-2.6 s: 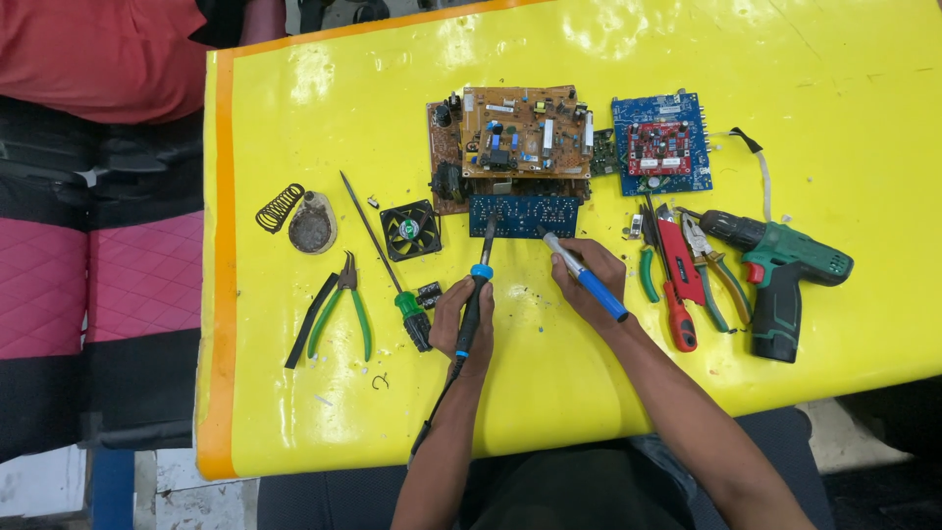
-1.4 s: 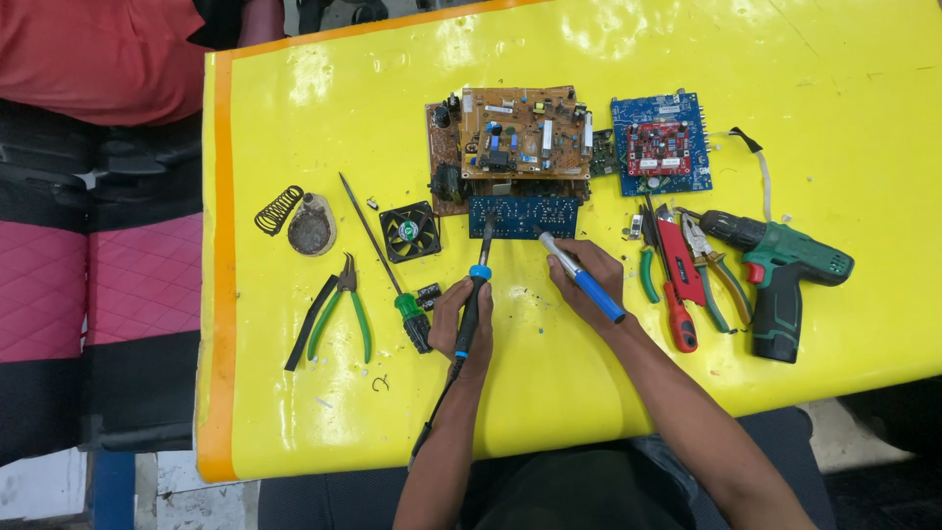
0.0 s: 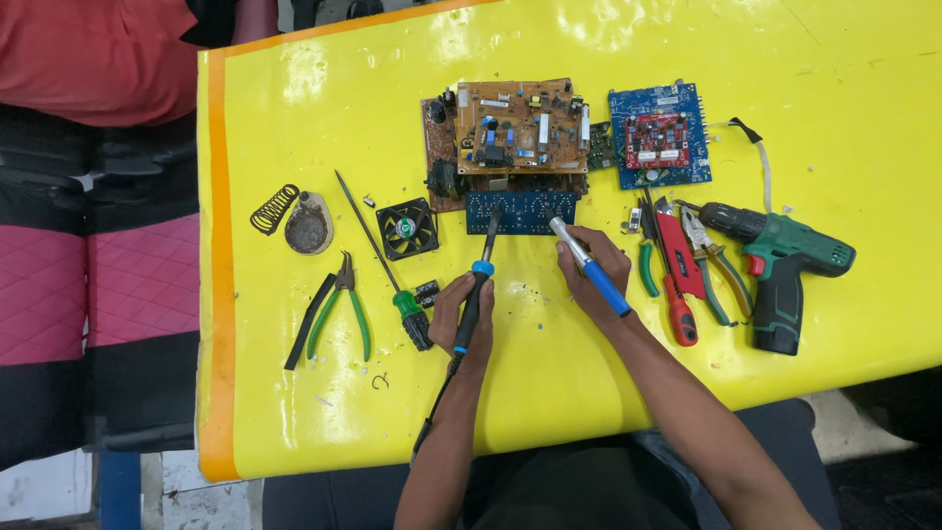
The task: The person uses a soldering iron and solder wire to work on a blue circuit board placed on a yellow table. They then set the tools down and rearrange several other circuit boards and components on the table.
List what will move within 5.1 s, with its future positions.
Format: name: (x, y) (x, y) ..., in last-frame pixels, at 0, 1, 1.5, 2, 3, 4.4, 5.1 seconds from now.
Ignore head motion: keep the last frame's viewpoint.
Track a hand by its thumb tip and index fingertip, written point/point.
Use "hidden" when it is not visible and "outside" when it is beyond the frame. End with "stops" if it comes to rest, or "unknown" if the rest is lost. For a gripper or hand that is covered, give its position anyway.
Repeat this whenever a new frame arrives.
blue and silver desoldering pump: (590, 268) (593, 266) (594, 265) (594, 266) (589, 267) (582, 265) (572, 260)
right hand: (563, 242)/(569, 231) (565, 240)/(572, 230) (568, 238)/(575, 228) (566, 239)/(573, 229) (560, 241)/(567, 232) (554, 242)/(560, 230) (541, 237)/(548, 226)

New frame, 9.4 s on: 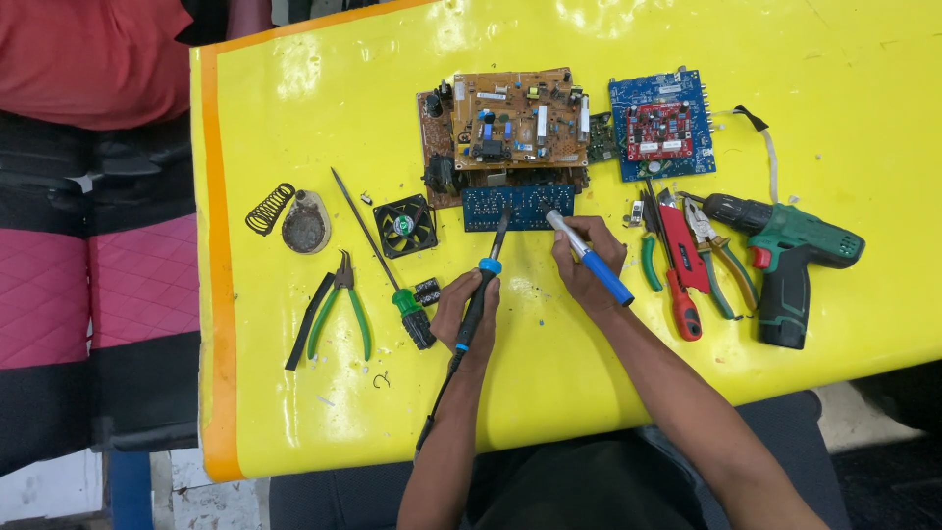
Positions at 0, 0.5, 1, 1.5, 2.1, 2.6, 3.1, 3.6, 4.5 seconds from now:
blue and silver desoldering pump: (590, 259) (590, 258) (596, 257) (598, 256) (610, 257) (606, 260) stops
left hand: (496, 281)/(481, 277) (487, 281)/(473, 279) (479, 280)/(465, 279) (476, 281)/(462, 280) (478, 280)/(464, 280) (477, 281)/(463, 280) (485, 279)/(471, 278) (489, 285)/(475, 284) (481, 282)/(470, 282)
right hand: (561, 228)/(567, 224) (564, 228)/(571, 223) (568, 227)/(576, 220) (571, 226)/(578, 219) (583, 227)/(587, 221) (578, 229)/(582, 223) stops

